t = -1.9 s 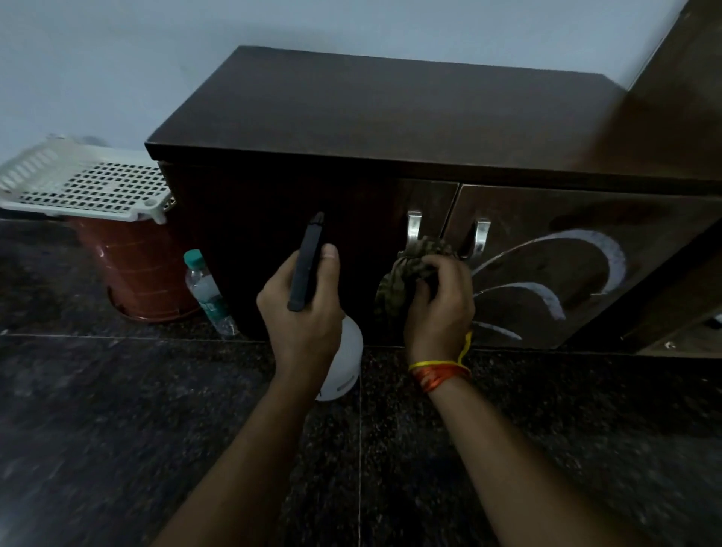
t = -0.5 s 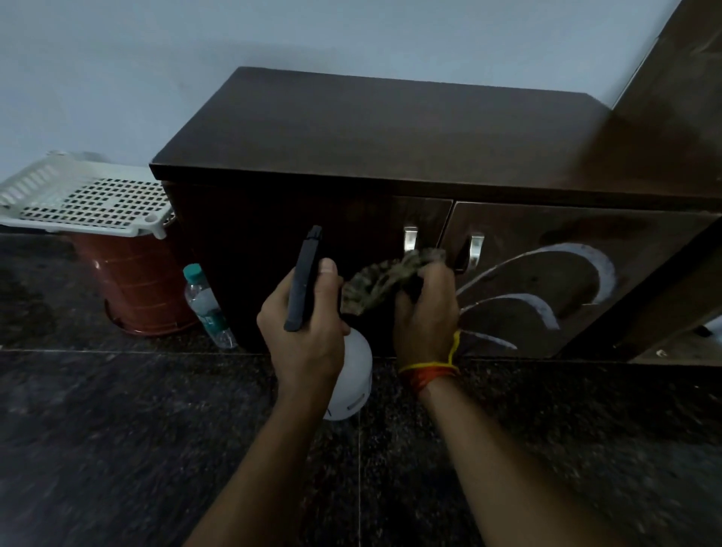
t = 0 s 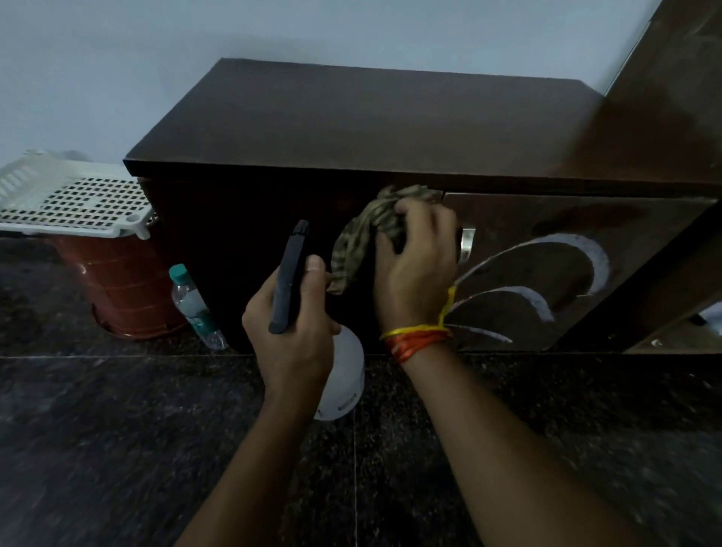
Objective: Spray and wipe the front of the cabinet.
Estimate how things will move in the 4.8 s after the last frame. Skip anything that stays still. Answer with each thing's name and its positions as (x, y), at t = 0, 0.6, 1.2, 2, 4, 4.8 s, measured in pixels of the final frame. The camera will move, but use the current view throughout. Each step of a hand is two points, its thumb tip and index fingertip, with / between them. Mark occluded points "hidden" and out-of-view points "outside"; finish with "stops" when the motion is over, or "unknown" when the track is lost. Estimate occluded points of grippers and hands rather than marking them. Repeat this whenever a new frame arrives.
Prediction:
white spray bottle with black nozzle: (343, 359) (350, 357) (350, 357) (352, 367) (362, 363) (368, 353)
green checked cloth: (378, 223) (378, 215) (408, 211) (383, 298) (378, 333) (393, 262)
left hand: (309, 260)/(327, 279) (311, 262)/(331, 277) (313, 261)/(330, 272) (321, 276)/(334, 281) (339, 292)/(346, 293) (325, 242)/(341, 254)
right hand: (384, 234)/(395, 206) (393, 226)/(399, 198) (423, 219)/(437, 185) (402, 299)/(400, 292) (395, 337)/(400, 330) (397, 274)/(401, 265)

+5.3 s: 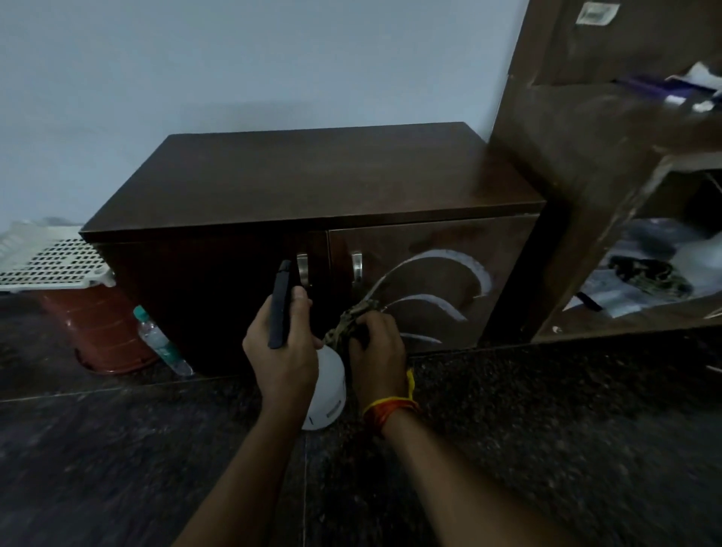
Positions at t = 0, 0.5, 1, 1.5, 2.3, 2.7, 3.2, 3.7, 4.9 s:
white spray bottle with black nozzle: (327, 374) (377, 409) (387, 391) (416, 408) (345, 459) (306, 478) (350, 435) (340, 401) (344, 396)
green checked cloth: (350, 323) (410, 312) (431, 282) (468, 296) (485, 322) (457, 332) (386, 311) (378, 261) (377, 245)
left hand: (295, 288)/(312, 299) (358, 306)/(368, 328) (367, 300)/(376, 326) (409, 314)/(410, 346) (415, 397)/(403, 428) (368, 406)/(361, 434) (338, 360)/(341, 387) (323, 327)/(329, 341) (327, 324)/(335, 340)
right hand: (358, 340)/(354, 328) (430, 314)/(434, 299) (444, 287)/(450, 274) (482, 299)/(491, 284) (499, 323)/(509, 310) (472, 332)/(481, 319) (400, 314)/(404, 300) (382, 271)/(384, 251) (384, 253)/(379, 245)

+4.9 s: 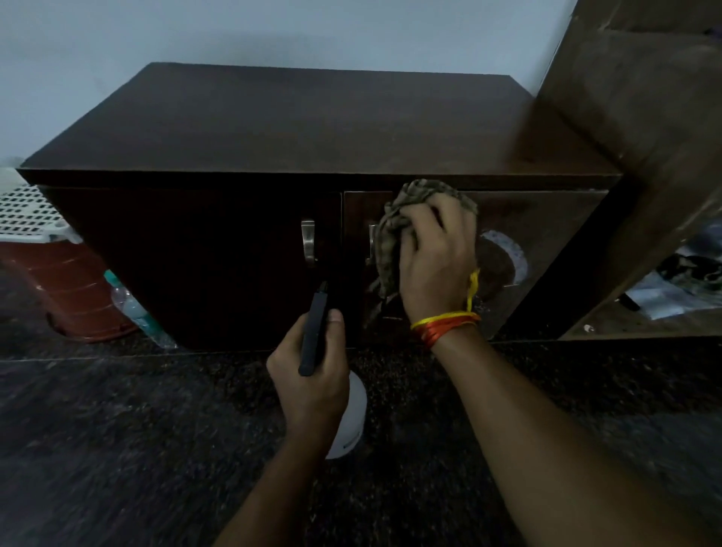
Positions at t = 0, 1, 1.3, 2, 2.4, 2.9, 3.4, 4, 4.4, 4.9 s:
white spray bottle with black nozzle: (353, 403) (384, 392) (408, 371) (428, 356) (437, 354) (438, 361) (434, 360) (438, 359) (433, 357) (420, 350)
green checked cloth: (404, 214) (454, 217) (453, 219) (530, 219) (517, 215) (534, 250) (530, 268) (548, 218) (526, 232) (507, 249)
left hand: (336, 311)/(345, 330) (367, 303)/(368, 327) (382, 279)/(389, 304) (401, 265)/(407, 280) (413, 265)/(414, 274) (415, 273)/(425, 288) (408, 272)/(416, 288) (416, 273)/(426, 285) (413, 273)/(418, 287) (394, 272)/(405, 281)
right hand: (412, 225)/(405, 214) (468, 231)/(463, 209) (458, 251)/(458, 213) (544, 235)/(555, 202) (502, 241)/(527, 204) (530, 264)/(546, 238) (535, 278)/(545, 257) (540, 241)/(558, 207) (519, 253)/(535, 225) (508, 256)/(528, 239)

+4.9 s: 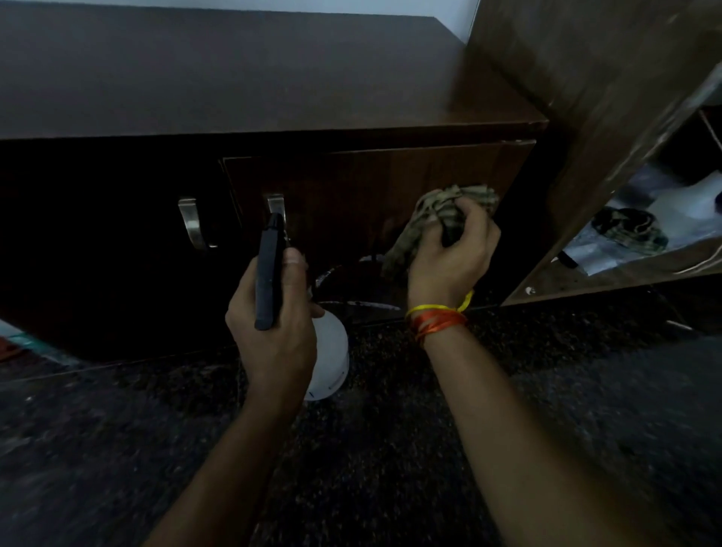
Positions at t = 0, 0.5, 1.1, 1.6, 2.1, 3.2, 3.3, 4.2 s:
white spray bottle with black nozzle: (328, 344) (324, 353) (286, 357) (247, 361) (199, 376) (209, 375) (210, 375) (232, 369)
green checked cloth: (433, 214) (407, 222) (353, 245) (305, 257) (280, 264) (295, 326) (296, 330) (339, 324)
left hand: (289, 253)/(305, 263) (286, 265)/(302, 278) (249, 270)/(262, 281) (210, 275)/(220, 285) (160, 289)/(176, 301) unknown
right hand: (436, 223)/(455, 202) (404, 236)/(427, 210) (351, 257)/(365, 242) (303, 263)/(317, 252) (281, 268)/(295, 257) unknown

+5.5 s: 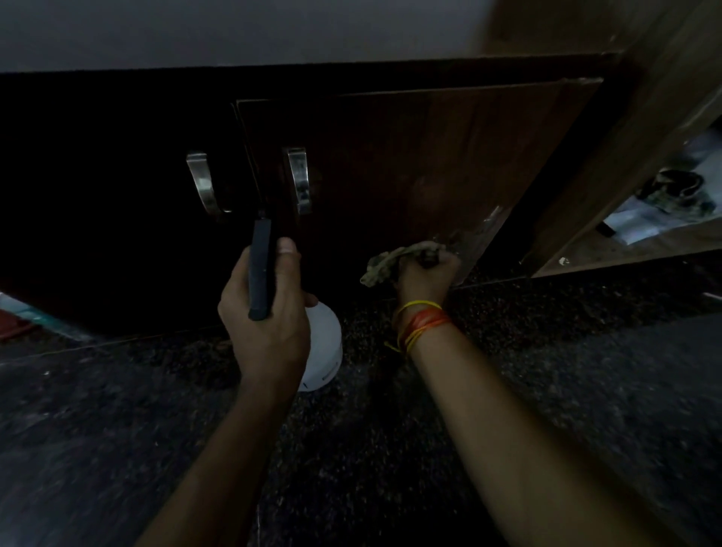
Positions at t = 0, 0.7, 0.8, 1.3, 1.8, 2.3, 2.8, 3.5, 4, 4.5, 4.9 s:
white spray bottle with black nozzle: (322, 335) (365, 330) (366, 326) (366, 315) (378, 320) (395, 315) (389, 320) (383, 331) (378, 329) (373, 328) (371, 327)
green checked cloth: (400, 258) (419, 184) (421, 180) (424, 169) (446, 160) (530, 109) (556, 116) (472, 261) (460, 266) (401, 289) (431, 270)
left hand: (284, 238)/(298, 253) (334, 233)/(345, 251) (334, 234)/(344, 247) (333, 213)/(344, 230) (350, 227)/(357, 254) (366, 220)/(378, 236) (362, 226)/(369, 245) (361, 246)/(368, 264) (354, 244)/(361, 266) (347, 244)/(357, 260) (347, 239)/(356, 251)
right hand: (406, 263)/(425, 248) (410, 216)/(420, 183) (408, 213)/(415, 182) (416, 211)/(419, 174) (437, 202)/(439, 167) (505, 151)/(530, 107) (532, 160)/(555, 115) (478, 262)/(489, 253) (469, 262)/(482, 256) (408, 291)/(426, 288) (439, 273)/(453, 266)

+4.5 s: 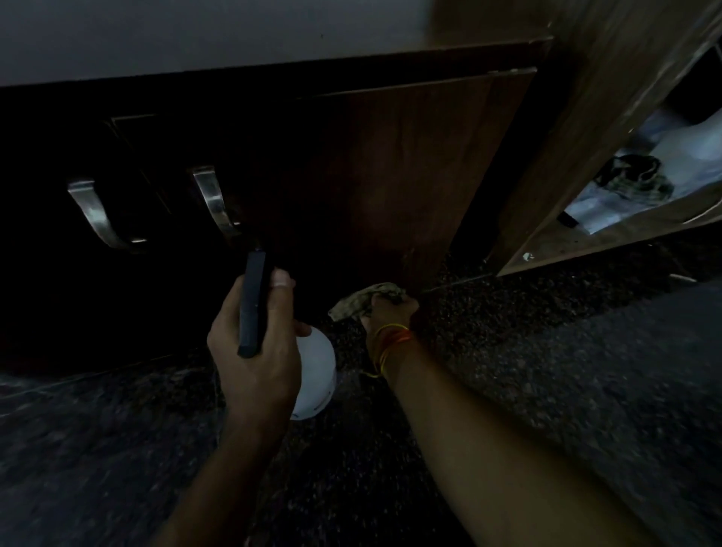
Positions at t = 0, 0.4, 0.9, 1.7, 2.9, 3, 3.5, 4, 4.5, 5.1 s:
white spray bottle with black nozzle: (314, 361) (309, 362) (302, 359) (214, 383) outside outside outside outside outside outside
green checked cloth: (367, 299) (395, 277) (431, 169) (269, 83) (208, 96) (147, 102) (114, 172) (108, 237) (128, 203) (234, 261)
left hand: (275, 271)/(293, 285) (272, 267)/(288, 277) (249, 233)/(271, 256) (96, 222)/(153, 244) outside outside outside outside outside outside
right hand: (373, 301)/(393, 295) (403, 280)/(418, 271) (435, 178)/(474, 148) (254, 154)/(232, 78) (206, 169)/(189, 96) (155, 180)/(123, 117) (126, 229)/(102, 173) (105, 254)/(108, 203) (139, 247)/(123, 176) (245, 282)/(247, 233)

